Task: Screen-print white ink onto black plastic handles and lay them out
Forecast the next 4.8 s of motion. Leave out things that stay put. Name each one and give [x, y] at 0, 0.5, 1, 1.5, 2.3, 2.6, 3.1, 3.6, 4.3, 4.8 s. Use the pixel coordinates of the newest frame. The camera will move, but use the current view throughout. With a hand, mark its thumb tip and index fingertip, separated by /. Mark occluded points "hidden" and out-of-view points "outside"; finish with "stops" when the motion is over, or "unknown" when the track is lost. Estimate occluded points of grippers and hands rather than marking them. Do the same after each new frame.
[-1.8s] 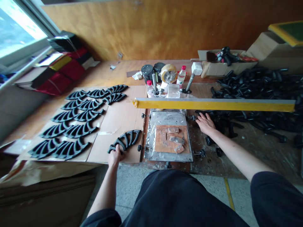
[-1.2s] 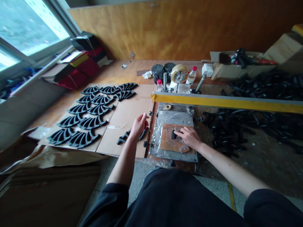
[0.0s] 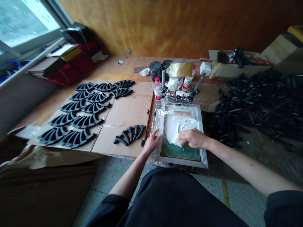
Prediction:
screen-printing frame with yellow edge: [182, 134] [182, 135] [211, 98] [190, 100] stops
ink-covered squeegee: [182, 141] [178, 118] hidden hidden [180, 91] stops
black plastic handle: hidden hidden [177, 133] [147, 141] [116, 131] hidden hidden hidden hidden hidden
fan-shaped bunch of black handles: [132, 134] [132, 134] [132, 134] [132, 134] [124, 127] [120, 126] [121, 125] [120, 101] [120, 102] [117, 102]
left hand: [161, 135]/[159, 129] [161, 134]/[158, 128] [154, 97]/[164, 99] [151, 138]/[157, 142] [116, 129]/[114, 134] [123, 134]/[121, 129] [128, 132]/[125, 127] [125, 109]/[123, 104] [125, 110]/[124, 105] [122, 108]/[120, 105]
right hand: [184, 138]/[180, 141] [176, 124]/[172, 116] [193, 125]/[194, 125] [157, 144]/[157, 144] [128, 135]/[131, 130] [128, 135]/[130, 131] [129, 135]/[129, 131] [130, 138]/[130, 135] [133, 141]/[131, 137] [133, 141]/[132, 137]

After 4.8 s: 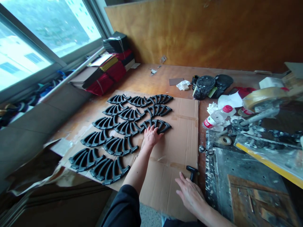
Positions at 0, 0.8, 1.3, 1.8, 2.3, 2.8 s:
screen-printing frame with yellow edge: [277, 154] [277, 154] [277, 154] [277, 154] [277, 154] [271, 200]
left hand: [162, 134]/[158, 128] [163, 148]/[153, 141] [186, 174]/[172, 165] [195, 189]/[189, 181] [281, 205]/[257, 181] outside
right hand: [180, 191]/[175, 181] outside/[301, 206] outside outside [278, 226]/[268, 204] outside

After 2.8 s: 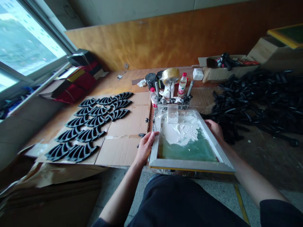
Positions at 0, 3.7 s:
left hand: [154, 133]/[158, 133] [157, 139]/[157, 134]
right hand: [202, 123]/[199, 121] [197, 119]/[197, 115]

